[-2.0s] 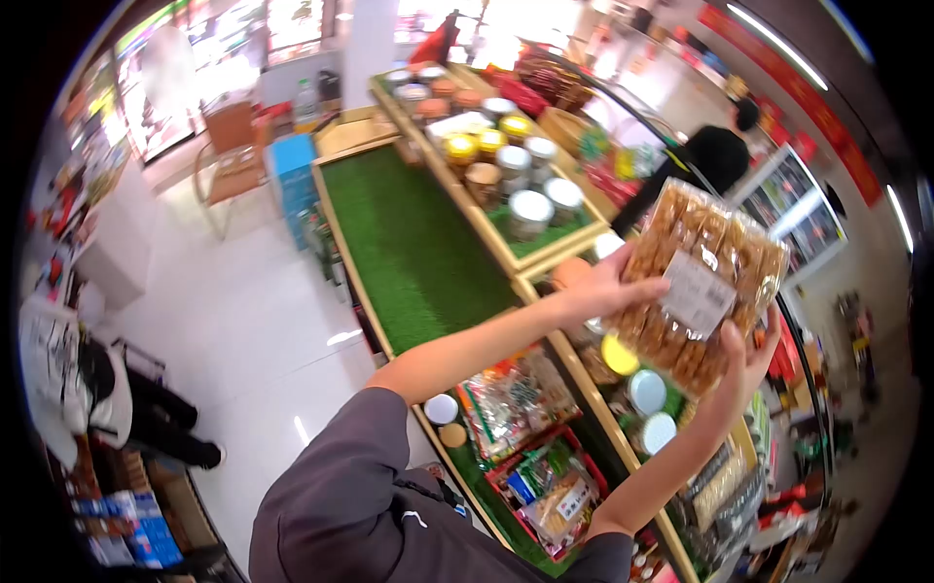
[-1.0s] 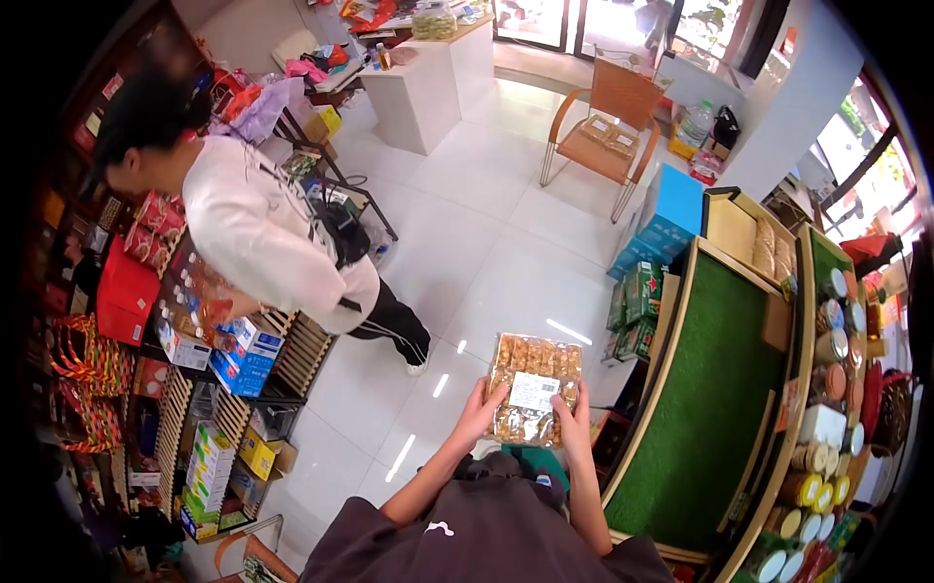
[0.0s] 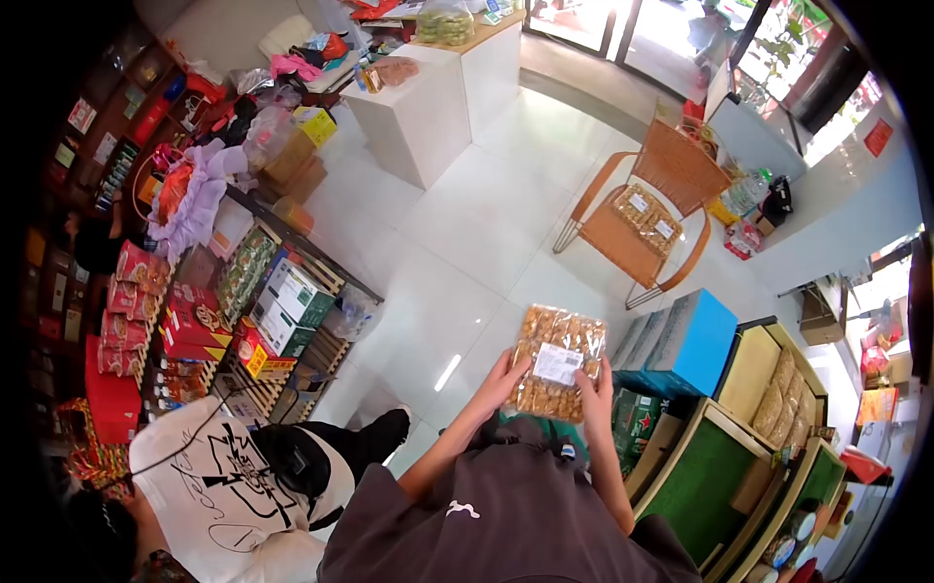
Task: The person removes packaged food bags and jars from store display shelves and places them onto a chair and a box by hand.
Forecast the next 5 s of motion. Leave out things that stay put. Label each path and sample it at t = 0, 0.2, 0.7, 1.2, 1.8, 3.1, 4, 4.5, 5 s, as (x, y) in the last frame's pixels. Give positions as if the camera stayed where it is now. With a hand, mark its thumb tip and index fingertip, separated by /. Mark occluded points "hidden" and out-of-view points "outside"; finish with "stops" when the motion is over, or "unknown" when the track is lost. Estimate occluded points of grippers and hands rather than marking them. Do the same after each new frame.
clear pack of brown pastries with white label: (558, 363) (569, 310) (627, 223) (669, 201) (665, 180) hidden hidden hidden hidden
left hand: (528, 361)/(526, 352) (545, 300)/(540, 296) (600, 225)/(593, 222) (637, 206)/(635, 207) (642, 183)/(641, 183) (569, 412)/(569, 414) (578, 501)/(579, 494) (507, 578)/(511, 570) outside
right hand: (579, 375)/(599, 355) (592, 317)/(608, 305) (638, 236)/(650, 234) (665, 221)/(675, 229) (656, 199)/(655, 209) (480, 415)/(481, 415) (431, 473)/(430, 463) (406, 542)/(406, 534) outside

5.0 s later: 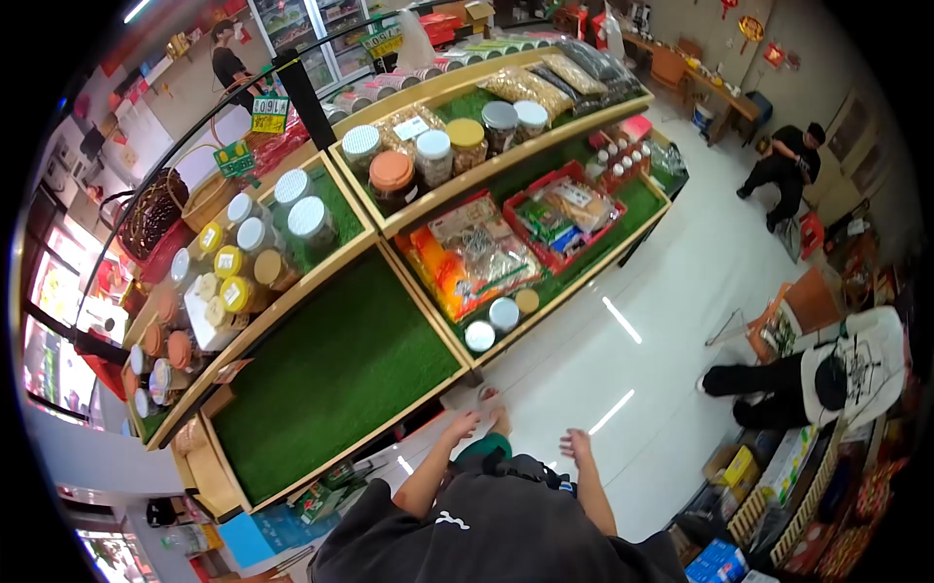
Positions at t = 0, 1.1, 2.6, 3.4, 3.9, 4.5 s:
clear pack of brown pastries with white label: (410, 130) (411, 128) (416, 93) (404, 365) (477, 568) (349, 582)
left hand: (479, 412)/(479, 413) (393, 151)/(382, 163) (413, 90)/(384, 107) (393, 401)/(389, 404) outside/(496, 582) outside
right hand: (568, 429)/(566, 429) (424, 115)/(437, 111) (435, 92)/(445, 83) (437, 330)/(420, 326) (466, 549)/(456, 546) (337, 576)/(339, 564)

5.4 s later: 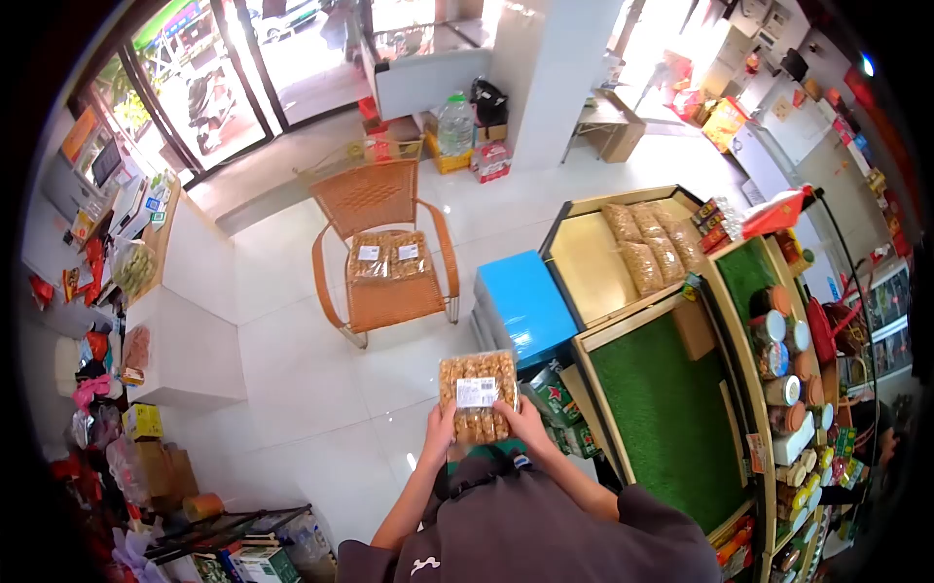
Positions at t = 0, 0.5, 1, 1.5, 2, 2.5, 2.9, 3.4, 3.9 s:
clear pack of brown pastries with white label: (477, 395) (415, 281) (409, 244) (408, 248) (408, 248) (408, 248) hidden hidden hidden
left hand: (450, 403)/(455, 405) (405, 286)/(395, 282) (401, 246)/(393, 251) (391, 268)/(390, 270) (394, 275)/(399, 277) (288, 471)/(284, 539) unknown
right hand: (498, 404)/(506, 400) (429, 276)/(437, 275) (419, 238)/(429, 236) (423, 251)/(429, 252) (467, 343)/(474, 351) (417, 475)/(421, 484) (401, 563)/(397, 562) (414, 578)/(409, 573) outside

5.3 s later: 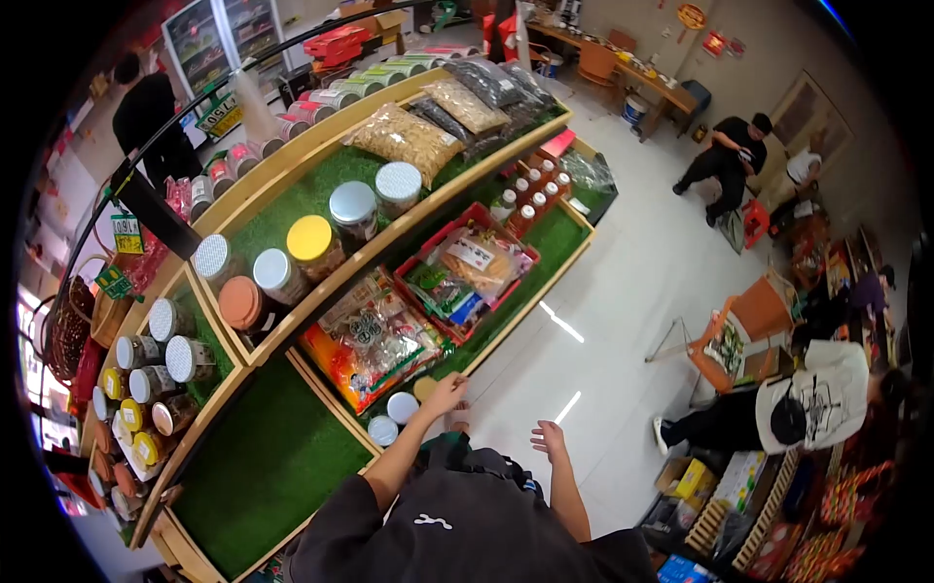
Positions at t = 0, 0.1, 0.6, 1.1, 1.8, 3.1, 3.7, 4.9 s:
clear zip bag of pale yellow nuts: (406, 138) (406, 138) (406, 138) (397, 130) (420, 117) (448, 364) (429, 571) outside
left hand: (466, 385)/(465, 380) (481, 352)/(480, 345) (466, 160)/(442, 144) (423, 141)/(390, 156) (464, 121)/(431, 114) (523, 388)/(455, 393) (469, 575)/(446, 582) outside
right hand: (541, 420)/(540, 420) (541, 388)/(539, 390) (443, 134)/(448, 123) (428, 131)/(436, 116) (445, 133)/(426, 137) (490, 336)/(441, 332) (442, 574)/(406, 562) outside

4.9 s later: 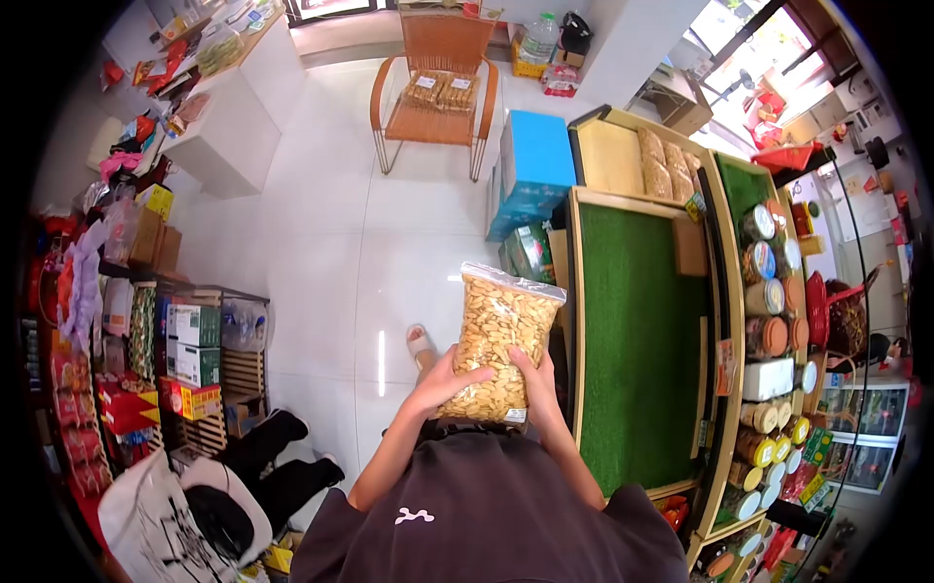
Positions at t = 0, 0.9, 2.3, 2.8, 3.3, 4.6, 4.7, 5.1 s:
clear zip bag of pale yellow nuts: (499, 344) (416, 113) (426, 120) stops
left hand: (492, 373)/(485, 345) (407, 109)/(408, 116) (420, 108)/(428, 107) (400, 119)/(405, 112) (402, 107)/(403, 111) (504, 278)/(497, 272) (516, 299)/(510, 292) (554, 431)/(550, 428)
right hand: (515, 351)/(521, 337) (425, 99)/(428, 112) (428, 121)/(421, 129) (418, 122)/(420, 136) (431, 163)/(434, 177) (393, 393)/(389, 388) (391, 402)/(385, 396) (403, 441)/(394, 431)

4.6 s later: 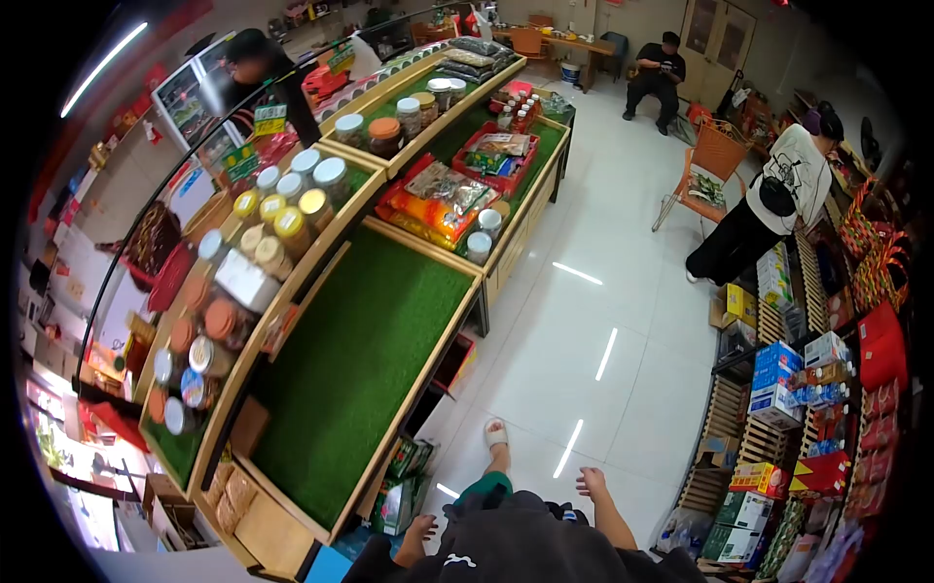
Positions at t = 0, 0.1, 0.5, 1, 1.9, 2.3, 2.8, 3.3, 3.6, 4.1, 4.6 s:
clear bag of black seeds with white label: (474, 45) (474, 45) (474, 45) (474, 45) (474, 45) (474, 45) (482, 46) (502, 57) (515, 69) (530, 114) (588, 189)
left hand: (433, 514)/(436, 520) (432, 492)/(433, 499) (459, 369)/(460, 371) (511, 259)/(511, 264) (519, 103)/(517, 104) (498, 47)/(488, 45) (486, 42)/(473, 49) (508, 57)/(497, 60) (528, 64)/(511, 75) (559, 100)/(538, 113) (607, 167)/(605, 194)
right hand: (580, 467)/(581, 470) (586, 460)/(589, 463) (593, 419)/(595, 429) (615, 278)/(614, 285) (575, 140)/(573, 147) (503, 43)/(502, 44) (501, 41)/(497, 46) (513, 55)/(507, 61) (534, 70)/(522, 78) (550, 112)/(526, 120) (595, 179)/(576, 193)

